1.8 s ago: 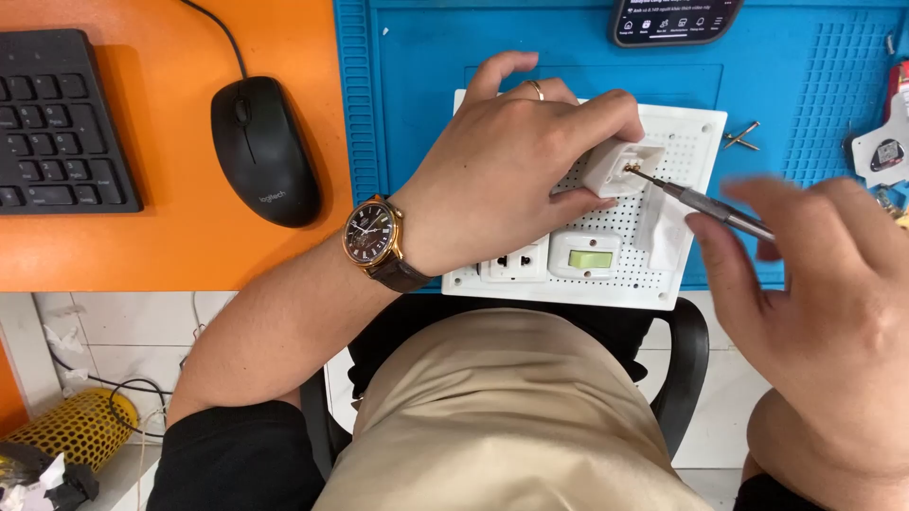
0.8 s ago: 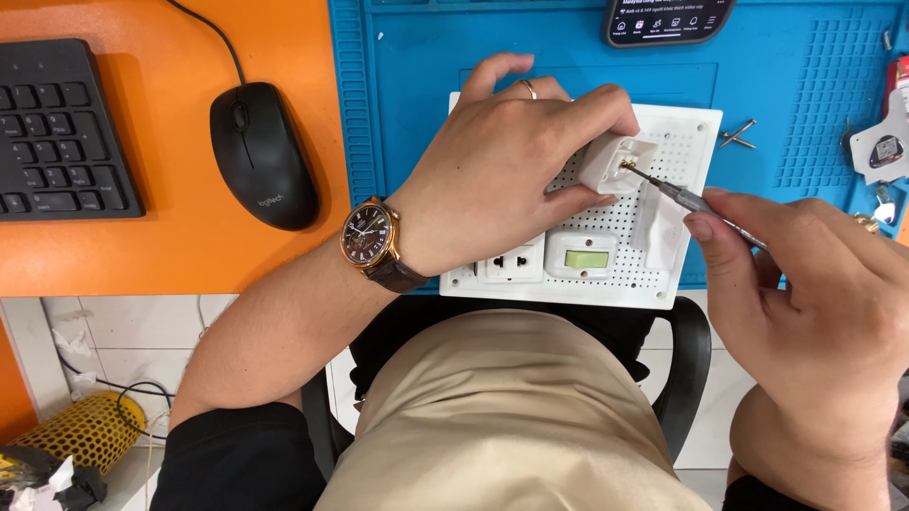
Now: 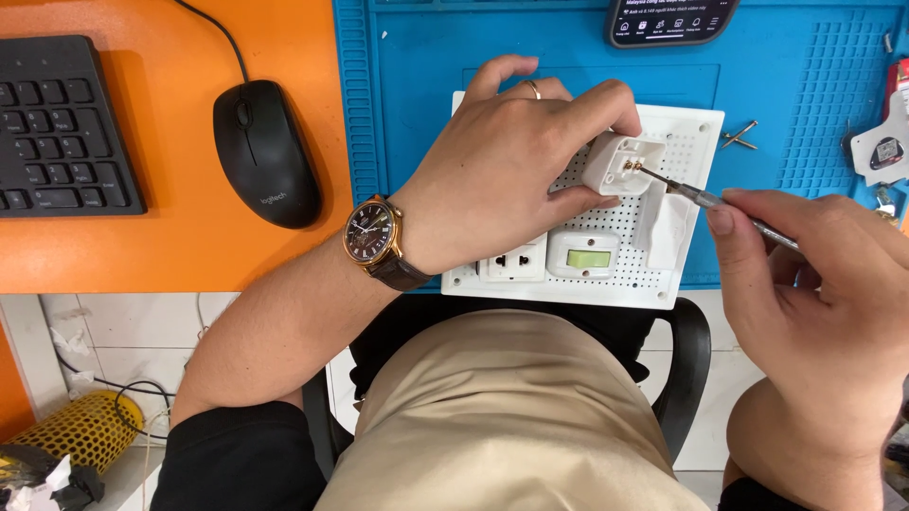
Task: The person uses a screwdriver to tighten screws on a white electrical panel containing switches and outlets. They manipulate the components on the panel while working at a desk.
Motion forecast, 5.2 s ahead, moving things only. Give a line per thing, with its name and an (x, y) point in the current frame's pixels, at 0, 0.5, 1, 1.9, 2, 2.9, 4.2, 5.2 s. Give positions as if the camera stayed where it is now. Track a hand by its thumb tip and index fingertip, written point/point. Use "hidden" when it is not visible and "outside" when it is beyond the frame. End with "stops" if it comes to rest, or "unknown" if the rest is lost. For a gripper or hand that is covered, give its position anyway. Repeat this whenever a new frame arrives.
silver precision screwdriver: (730, 213) (727, 209) (722, 207) (689, 190) (724, 207) (721, 191) (729, 191) (698, 191)
right hand: (723, 204)/(732, 203) (718, 198)/(729, 207) (704, 210)/(733, 211) (723, 215)/(713, 202) (737, 209)/(727, 189) (733, 188)/(736, 189) (697, 211)/(747, 169) (701, 185)/(719, 192)

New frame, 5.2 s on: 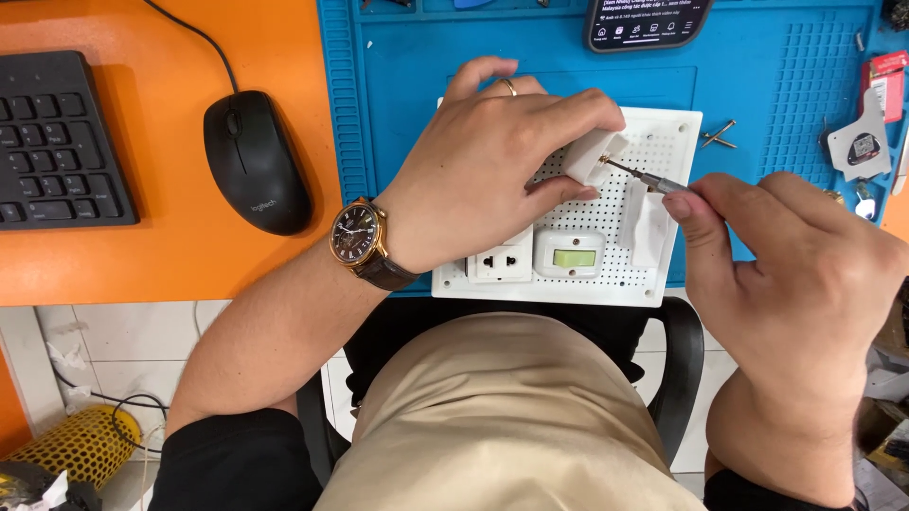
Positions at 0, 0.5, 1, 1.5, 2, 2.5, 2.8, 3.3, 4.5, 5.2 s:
silver precision screwdriver: (676, 190) (697, 198) (702, 199) (819, 186) (789, 177) (762, 169) (755, 157) (779, 156) (751, 159) (762, 160)
white switch with green rocker: (594, 156) (599, 159) (604, 160) (613, 155) (623, 138) (626, 140) (639, 134) (597, 102) (592, 179) (600, 184)
long brass screw: (719, 132) (719, 132) (719, 132) (719, 132) (719, 132) (713, 152) (713, 154) (736, 142) (727, 130) (724, 130)
left hand: (589, 196)/(607, 134) (587, 195)/(605, 136) (598, 200)/(609, 137) (605, 192)/(613, 127) (602, 171)/(616, 110) (611, 187)/(615, 115) (640, 190)/(634, 98) (633, 151)/(647, 29) (612, 250)/(638, 105) (581, 234)/(622, 135)
right hand: (679, 185)/(697, 191) (679, 187)/(695, 182) (692, 190)/(706, 190) (827, 200)/(818, 171) (850, 210)/(852, 236) (723, 163)/(724, 145) (729, 166)/(745, 154) (750, 147)/(774, 137) (738, 138)/(729, 139) (743, 134)/(738, 131)

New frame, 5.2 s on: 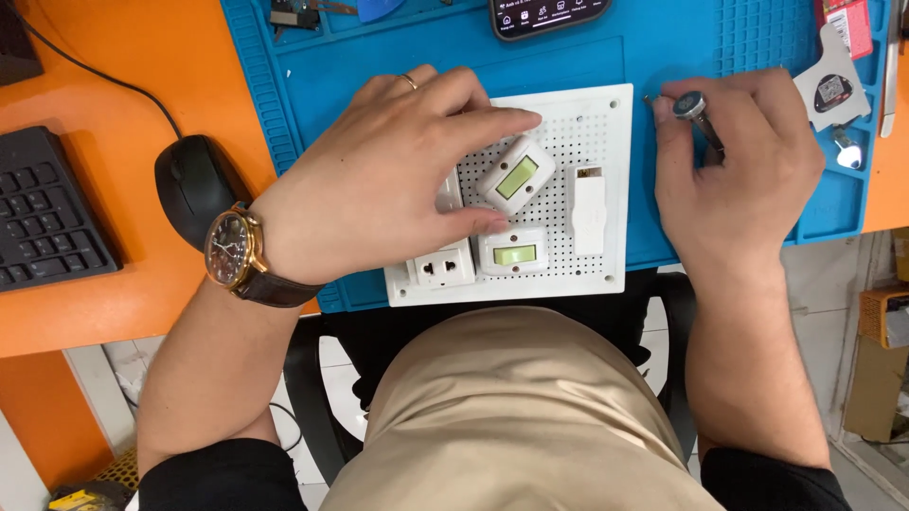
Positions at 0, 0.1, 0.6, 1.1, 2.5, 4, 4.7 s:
silver precision screwdriver: (702, 124) (717, 129) (730, 153) (774, 132) (736, 127) (752, 175) (736, 128)
white switch with green rocker: (517, 176) (516, 175) (476, 64) (396, 8) (526, 139) stops
long brass screw: (649, 99) (655, 99) hidden hidden (640, 16) (656, 77) (627, 23)
left hand: (506, 229)/(531, 124) (500, 223)/(539, 130) (453, 124)/(456, 8) (338, 12)/(424, 23) (496, 168)/(511, 115) (498, 168)/(511, 101) (507, 177)/(512, 108)
right hand: (677, 98)/(670, 96) (686, 91)/(677, 98) (690, 100)/(693, 101) (729, 79)/(728, 59) (682, 77)/(682, 58) (707, 122)/(713, 128) (684, 74)/(699, 58)

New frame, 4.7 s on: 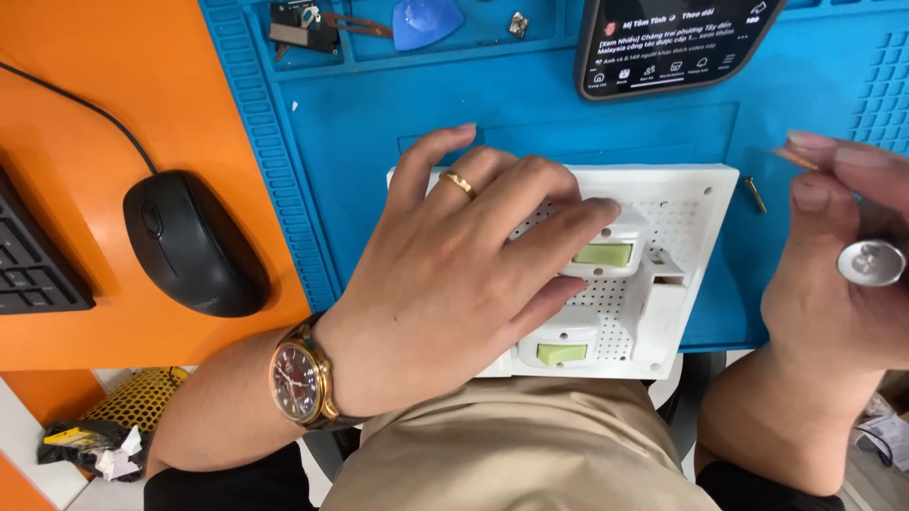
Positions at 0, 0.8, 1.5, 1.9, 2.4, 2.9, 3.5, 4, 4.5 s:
silver precision screwdriver: (871, 264) (868, 268) (864, 264) (857, 259) (852, 257) (850, 306) (680, 359) (671, 356) (736, 369)
white switch with green rocker: (604, 246) (597, 228) (590, 248) (569, 230) (581, 253) (590, 252) (582, 258) stops
long brass screw: (798, 159) (801, 163) (795, 164) (786, 162) (782, 161) (743, 222) (598, 280) (591, 276) (591, 276)
left hand: (570, 277)/(597, 214) (585, 258)/(594, 193) (565, 273)/(582, 223) (547, 253)/(558, 205) (554, 271)/(577, 226) (547, 272)/(577, 224) (546, 233)/(537, 254) (547, 269)/(539, 247) (553, 276)/(553, 253)
right hand: (817, 175)/(840, 156) (842, 172)/(847, 164) (823, 173)/(842, 153) (813, 174)/(831, 155) (809, 170)/(824, 150) (792, 220)/(781, 229) (652, 352)/(610, 292) (650, 286)/(635, 264) (732, 408)/(720, 313)

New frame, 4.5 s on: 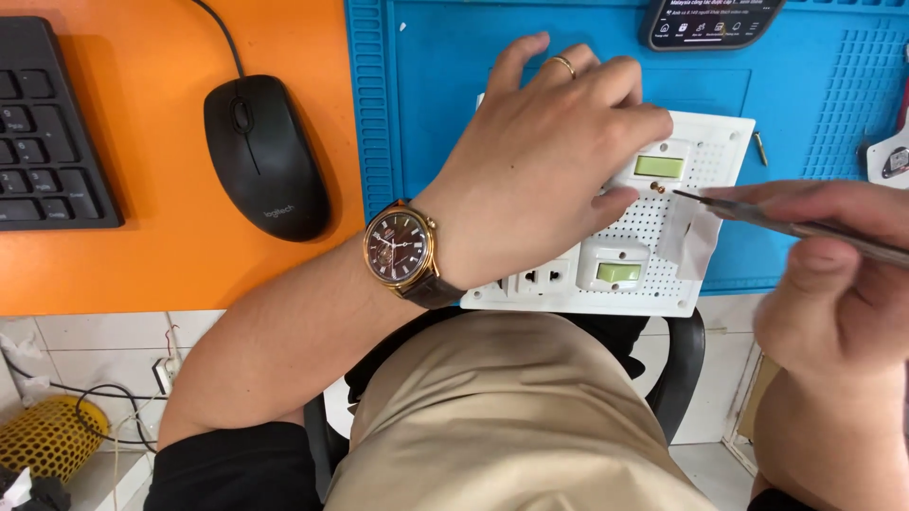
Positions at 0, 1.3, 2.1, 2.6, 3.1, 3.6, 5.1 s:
silver precision screwdriver: (802, 229) (825, 224) (778, 236) (760, 221) (769, 207) (685, 196) (683, 201)
left hand: (623, 189)/(634, 157) (632, 195)/(659, 144) (630, 195)/(652, 145) (623, 193)/(642, 151) (628, 195)/(643, 161) (628, 201)/(649, 151) (627, 202)/(644, 158)
right hand: (817, 241)/(772, 203) (826, 229)/(784, 193) (762, 243)/(759, 204) (738, 225)/(740, 190) (720, 209)/(760, 154) (682, 200)/(773, 229) (668, 214)/(779, 246)

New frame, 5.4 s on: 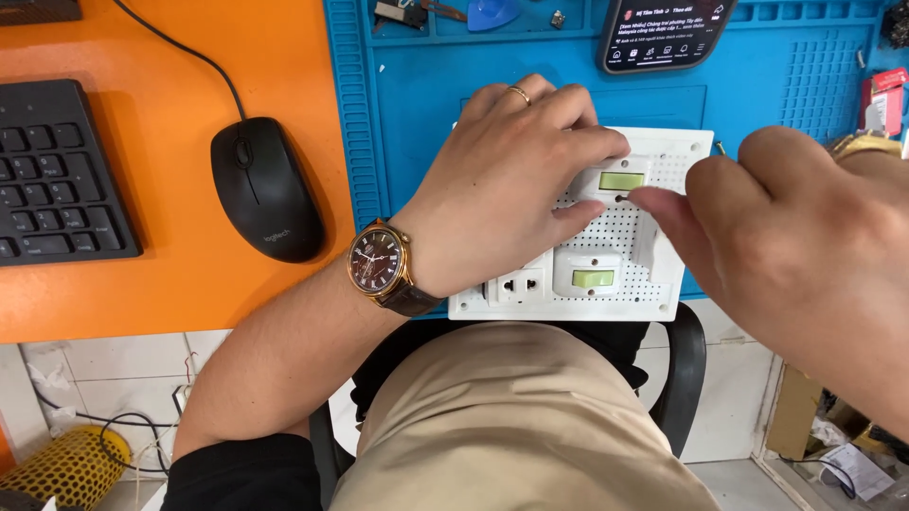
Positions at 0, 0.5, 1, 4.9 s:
silver precision screwdriver: (628, 197) (649, 202) (653, 199) hidden
right hand: (638, 198)/(752, 237) (635, 223)/(744, 259) (644, 210)/(744, 222) unknown

